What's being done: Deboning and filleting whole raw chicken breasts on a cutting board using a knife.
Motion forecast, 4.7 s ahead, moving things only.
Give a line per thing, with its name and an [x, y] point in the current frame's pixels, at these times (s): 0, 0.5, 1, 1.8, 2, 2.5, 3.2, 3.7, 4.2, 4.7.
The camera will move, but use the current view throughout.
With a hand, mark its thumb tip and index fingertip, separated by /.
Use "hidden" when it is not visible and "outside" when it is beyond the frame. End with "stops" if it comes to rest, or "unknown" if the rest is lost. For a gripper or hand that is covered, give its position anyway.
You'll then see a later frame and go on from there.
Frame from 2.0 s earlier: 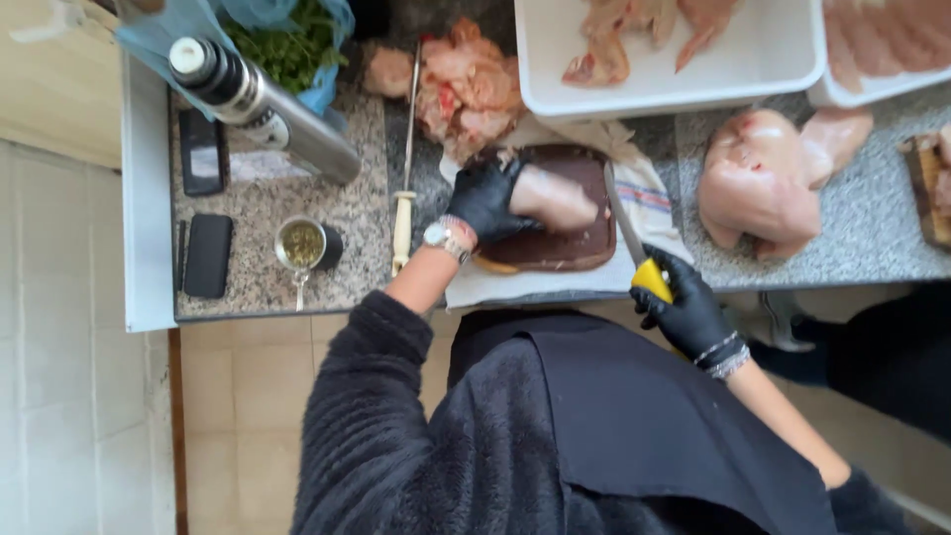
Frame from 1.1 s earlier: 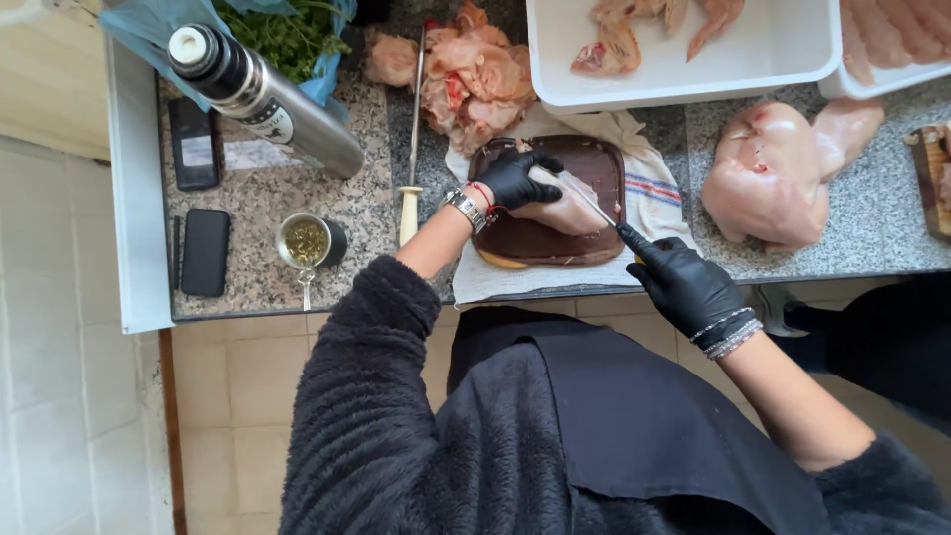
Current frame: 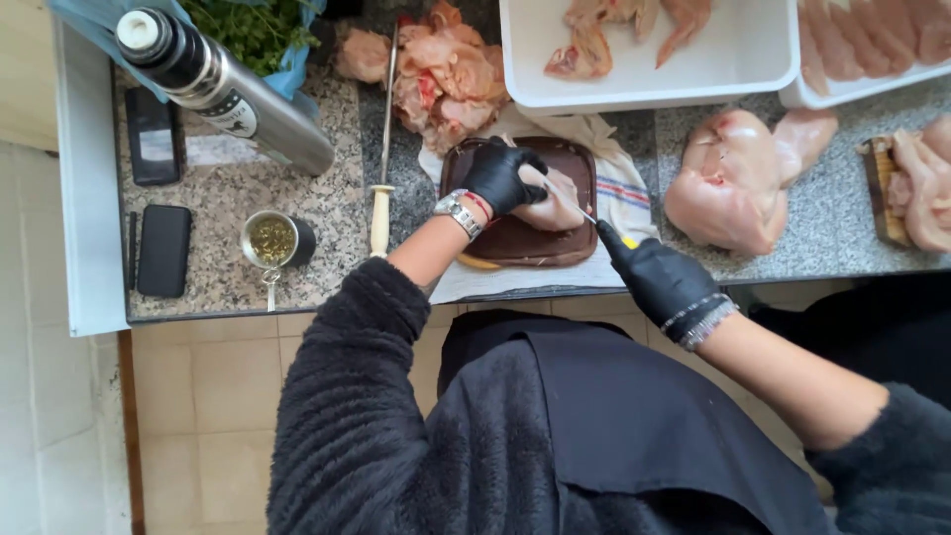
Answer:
yellow-handled knife: [606, 227] [605, 226] [678, 253] [542, 240] [539, 238] [545, 244] [543, 231] [528, 220] [525, 222] [543, 229]
bone-in raw chicken breast: [544, 196] [548, 194] [525, 176] [497, 178] [497, 178] [504, 177] [500, 177] [499, 177] [500, 177] [509, 176]
left hand: [544, 197]/[540, 173] [542, 193]/[544, 170] [527, 196]/[509, 172] [525, 219]/[480, 156] [524, 222]/[480, 151] [526, 223]/[482, 152] [530, 229]/[482, 158] [527, 221]/[479, 158] [527, 218]/[478, 157] [506, 188]/[483, 141]
right hand: [630, 262]/[599, 215] [635, 249]/[601, 212] [682, 281]/[674, 239] [551, 265]/[534, 223] [546, 266]/[534, 221] [550, 269]/[541, 229] [542, 256]/[535, 216] [536, 249]/[532, 218] [554, 259]/[543, 223] [565, 267]/[549, 221]

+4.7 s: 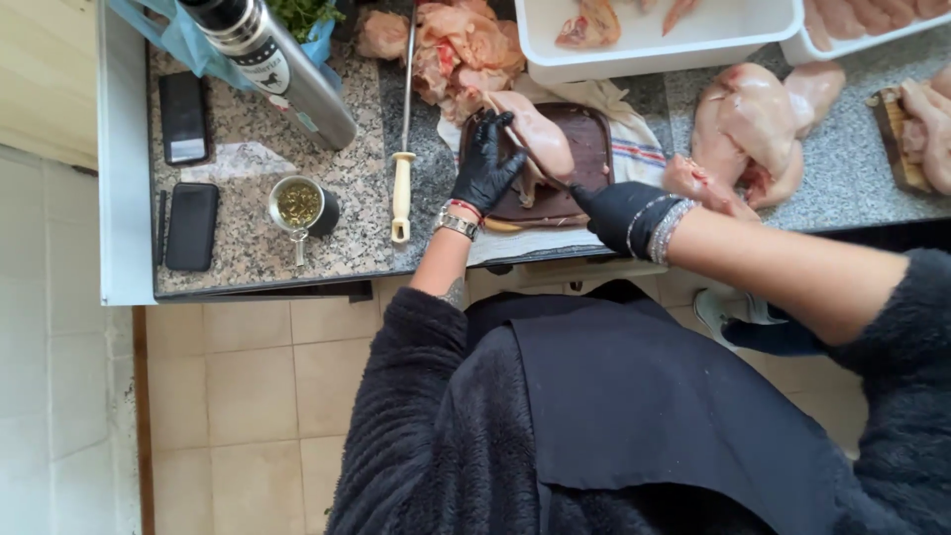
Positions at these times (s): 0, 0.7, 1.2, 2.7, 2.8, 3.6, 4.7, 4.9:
yellow-handled knife: [572, 193] [607, 236] [671, 229] outside [654, 27] [556, 202] [567, 210] [656, 60]
bone-in raw chicken breast: [536, 146] [529, 149] [544, 163] [524, 167] stops
honing steel with cream handle: [406, 125] [406, 125] [406, 125] [499, 108] [508, 100] [476, 50] [519, 85] [521, 71]
left hand: [533, 161]/[510, 117] [517, 147]/[506, 119] [557, 134]/[565, 137] [458, 202]/[451, 183] [466, 190]/[458, 170] [456, 141]/[443, 126] [491, 155]/[482, 140] [491, 155]/[481, 136]
right hand: [596, 227]/[577, 186] [614, 272]/[602, 225] [664, 253]/[672, 241] outside [628, 43]/[663, 40] [566, 195]/[571, 207] [577, 197]/[575, 223] [667, 74]/[676, 63]

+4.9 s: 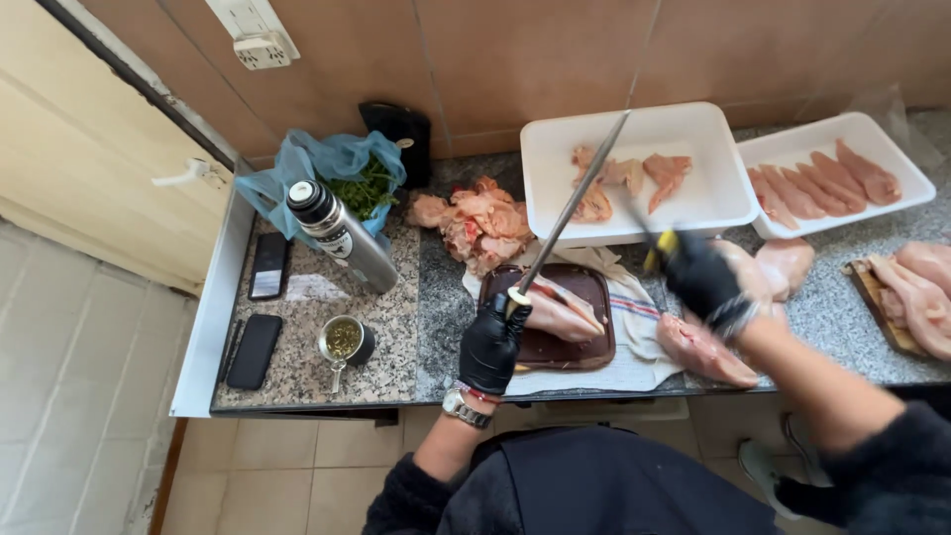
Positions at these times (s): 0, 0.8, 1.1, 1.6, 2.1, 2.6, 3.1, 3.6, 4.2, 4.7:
yellow-handled knife: [655, 241] [649, 235] [590, 346] [622, 247] [639, 297] [631, 312] [645, 331] [613, 320] [594, 287] [648, 298]
honing steel with cream handle: [545, 253] [564, 264] [533, 233] [531, 253] [446, 290] [436, 279] stops
left hand: [524, 309]/[517, 295] [530, 316]/[531, 301] [515, 293]/[504, 283] [505, 302]/[495, 286] [450, 332]/[431, 328] [483, 314]/[464, 295] [569, 329]/[564, 304] [553, 332]/[567, 317] [553, 328]/[568, 315] [550, 339]/[568, 326]
right hand: [664, 251]/[672, 243] [656, 234]/[643, 249] [599, 357]/[591, 338] [611, 255]/[629, 245] [630, 306]/[642, 311] [626, 331]/[636, 308] [647, 355]/[632, 317] [636, 334]/[600, 308] [607, 294]/[575, 279] [674, 292]/[657, 292]

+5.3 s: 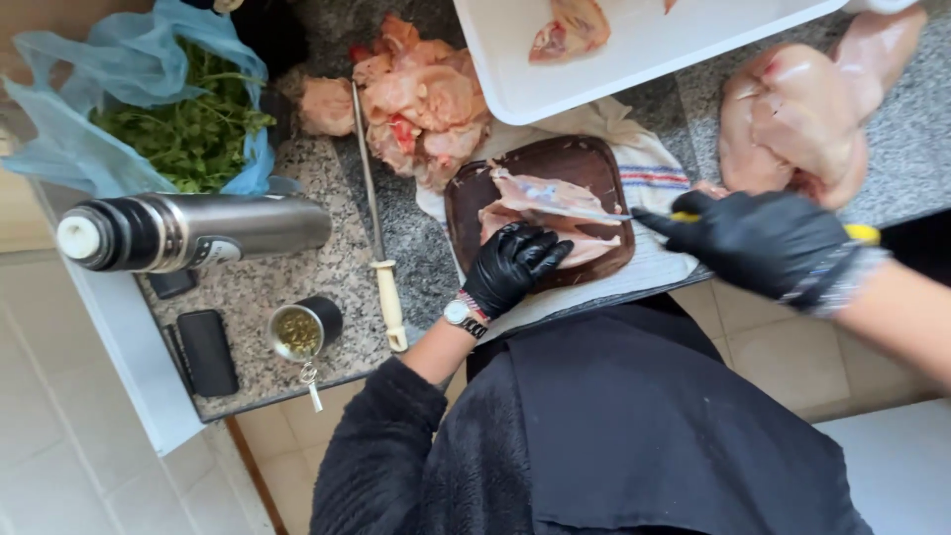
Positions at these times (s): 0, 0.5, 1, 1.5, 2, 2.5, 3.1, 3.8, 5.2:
yellow-handled knife: [661, 218] [603, 213] [604, 208] [645, 222] [653, 234] [627, 236] [643, 249] [607, 229] [572, 215]
left hand: [545, 257]/[568, 242] [546, 258]/[567, 243] [545, 261]/[566, 246] [543, 261]/[566, 246] [546, 262]/[564, 242] [538, 266]/[549, 258] [540, 306]/[548, 274] [527, 229]/[537, 179] [522, 231]/[566, 148]
right hand: [698, 221]/[633, 204] [621, 219]/[574, 202] [618, 218]/[573, 208] [660, 243]/[612, 214] [658, 246]/[625, 219] [650, 255]/[610, 230] [663, 263]/[623, 241] [625, 243]/[593, 221] [596, 235]/[567, 206]

